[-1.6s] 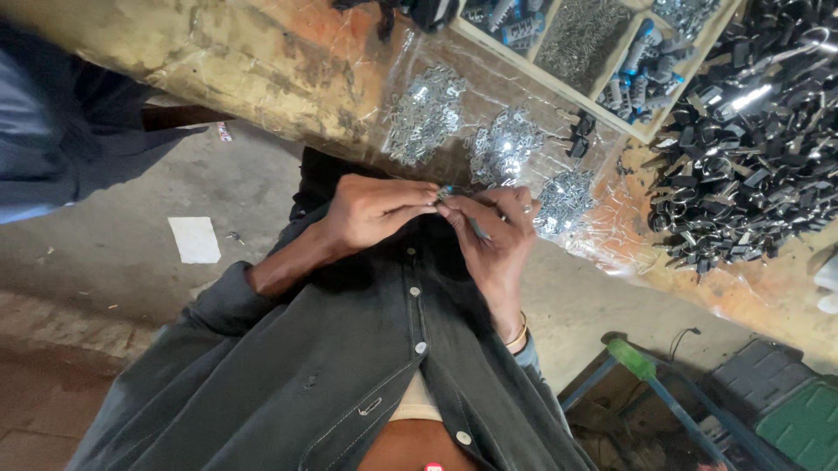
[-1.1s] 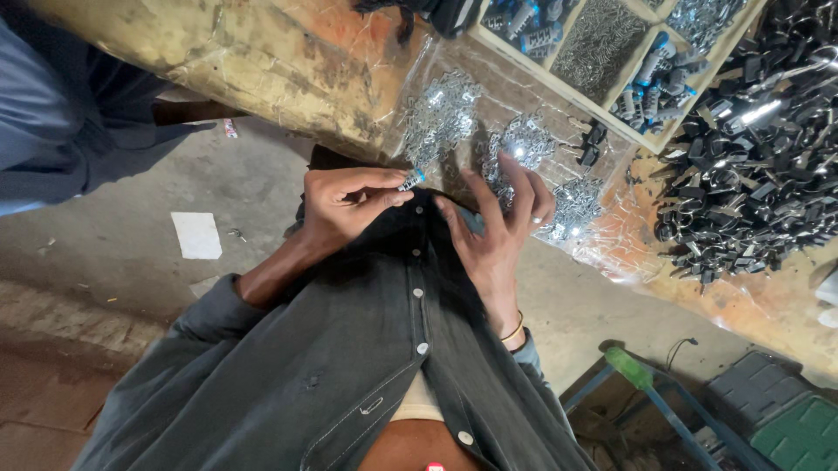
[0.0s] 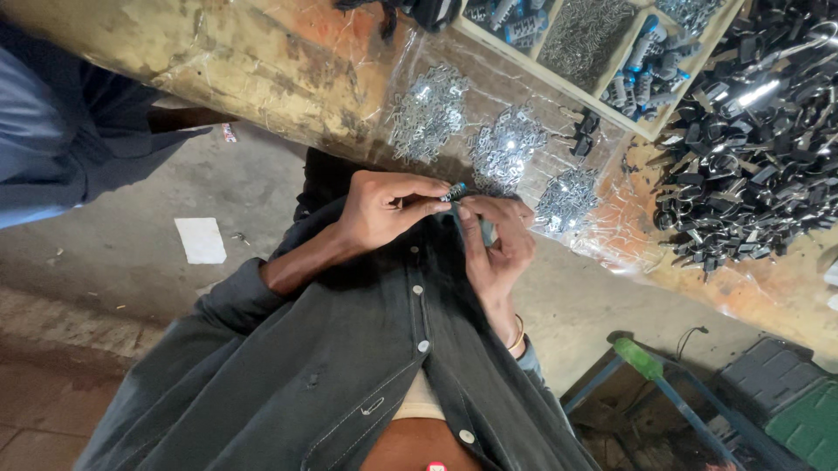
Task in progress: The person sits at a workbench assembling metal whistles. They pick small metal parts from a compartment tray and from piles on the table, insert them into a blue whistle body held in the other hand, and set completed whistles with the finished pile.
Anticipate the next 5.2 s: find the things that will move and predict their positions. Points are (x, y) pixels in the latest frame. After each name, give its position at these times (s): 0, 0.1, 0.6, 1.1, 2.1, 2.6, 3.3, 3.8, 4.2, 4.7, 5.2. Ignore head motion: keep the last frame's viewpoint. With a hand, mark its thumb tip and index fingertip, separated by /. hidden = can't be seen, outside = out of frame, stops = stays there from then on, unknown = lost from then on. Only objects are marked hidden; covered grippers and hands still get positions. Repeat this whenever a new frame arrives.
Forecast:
blue-tipped metal cylinder body: (453, 192) (454, 193) (431, 183) (435, 183) (461, 214) (463, 201) (465, 196) (463, 192) (466, 207) hidden hidden
black-headed keys on a ring: (585, 131) (585, 131) (585, 131) (585, 131) (585, 131) (589, 139) (610, 205) (509, 209) hidden hidden hidden
left hand: (441, 207)/(440, 188) (440, 206)/(440, 188) (419, 198)/(418, 178) (423, 198)/(419, 180) (432, 220)/(451, 211) (459, 209)/(467, 191) (452, 195)/(427, 187) (450, 182)/(405, 176) (444, 196)/(400, 187) (437, 284)/(423, 254) (521, 199)/(523, 179)
right hand: (463, 208)/(470, 203) (461, 208)/(474, 200) (447, 200)/(467, 170) (461, 206)/(464, 194) (448, 226)/(465, 203) (566, 142)/(599, 130) (646, 193)/(637, 207) (520, 204)/(527, 191) (484, 223)/(482, 211) (762, 116)/(815, 78) (665, 130)/(681, 123)

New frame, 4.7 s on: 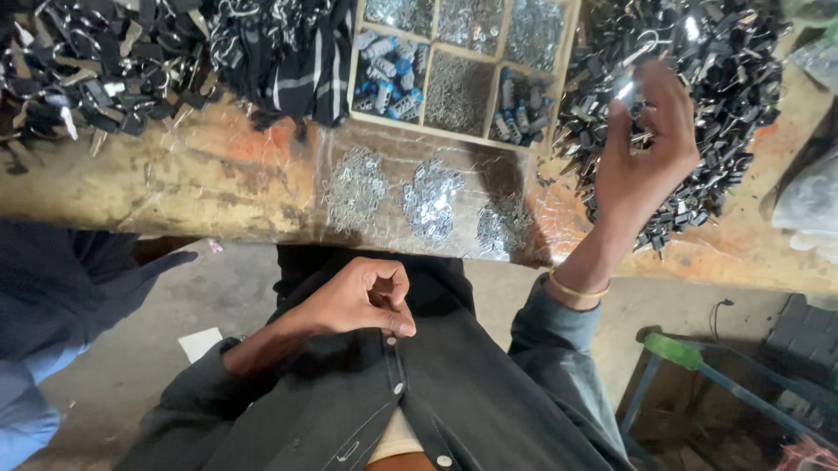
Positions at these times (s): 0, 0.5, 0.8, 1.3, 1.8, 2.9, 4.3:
black-headed keys on a ring: hidden (588, 146) (620, 201) hidden hidden hidden (495, 139)
left hand: (407, 328)/(388, 305) (450, 234)/(446, 217) (507, 112)/(512, 101) (532, 88)/(523, 77) (464, 76)/(473, 45) (448, 80)/(446, 56) (448, 81)/(448, 56)
right hand: (620, 113)/(642, 77) (565, 141)/(574, 133) (597, 178)/(606, 197) (513, 173)/(526, 150) (468, 107)/(476, 90) (468, 64)/(466, 50) (471, 76)/(473, 60)

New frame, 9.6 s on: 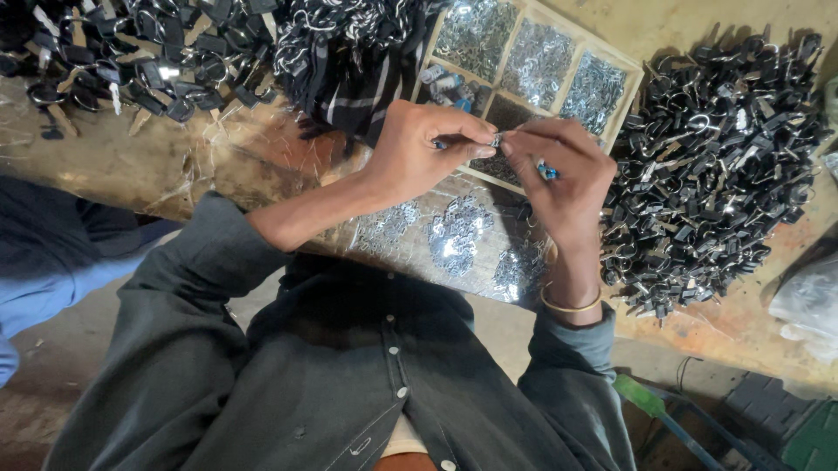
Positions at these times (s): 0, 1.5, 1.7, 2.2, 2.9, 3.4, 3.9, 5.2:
blue-tipped metal cylinder body: (496, 140) (483, 171) (426, 199) (378, 268) (421, 286) (394, 281) (417, 290) (415, 294)
left hand: (489, 147)/(491, 135) (467, 178)/(467, 160) (411, 206)/(410, 178) (365, 280)/(366, 265) (407, 299)/(409, 284) (383, 293)/(380, 277) (405, 299)/(405, 285) (403, 302)/(404, 289)
right hand: (508, 147)/(513, 136) (466, 266)/(476, 260) (396, 286)/(413, 263) (410, 302)/(408, 296) (435, 299)/(445, 283) (416, 291)/(422, 266) (439, 301)/(446, 294) (461, 318)/(479, 295)

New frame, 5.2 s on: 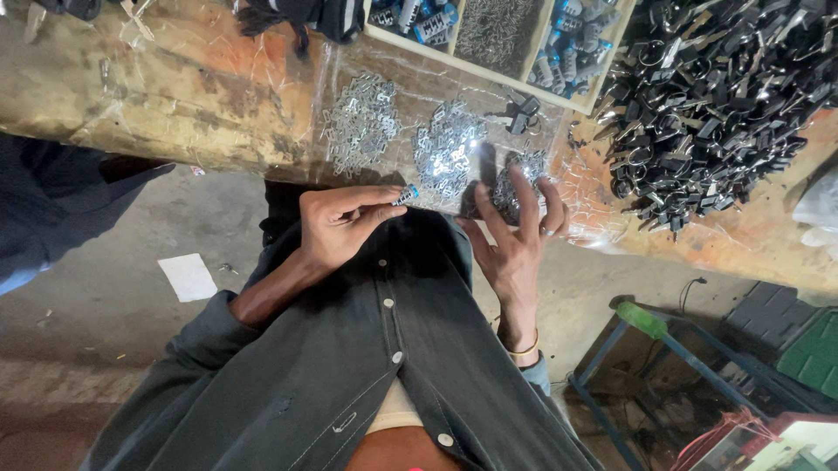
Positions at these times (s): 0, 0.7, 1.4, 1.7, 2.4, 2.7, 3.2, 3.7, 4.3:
blue-tipped metal cylinder body: (406, 196) (408, 194) (392, 190) (354, 179) (356, 182) (359, 184) (374, 189) (385, 195) (392, 191)
left hand: (394, 207)/(393, 191) (399, 207)/(396, 191) (379, 204)/(375, 188) (346, 193)/(338, 181) (349, 196)/(340, 183) (352, 198)/(343, 185) (364, 203)/(358, 186) (366, 210)/(368, 198) (382, 205)/(376, 188)
right hand: (459, 222)/(477, 190) (434, 216)/(434, 207) (397, 204)/(393, 191) (377, 199)/(387, 171) (386, 202)/(385, 183) (385, 206)/(394, 175) (409, 202)/(415, 194) (387, 211)/(392, 204) (407, 205)/(409, 199)

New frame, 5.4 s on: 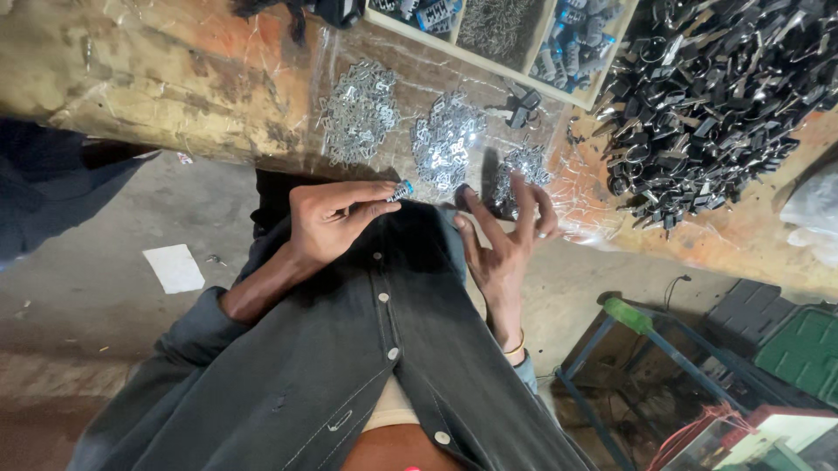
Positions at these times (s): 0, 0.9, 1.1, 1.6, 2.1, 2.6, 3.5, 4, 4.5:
right hand: (456, 218)/(467, 198) (411, 201)/(422, 193) (406, 204)/(422, 195) (412, 214)/(420, 175) (412, 202)/(422, 187) (410, 199)/(418, 182) (407, 205)/(413, 186) (408, 201)/(413, 181) (407, 198)/(412, 172)

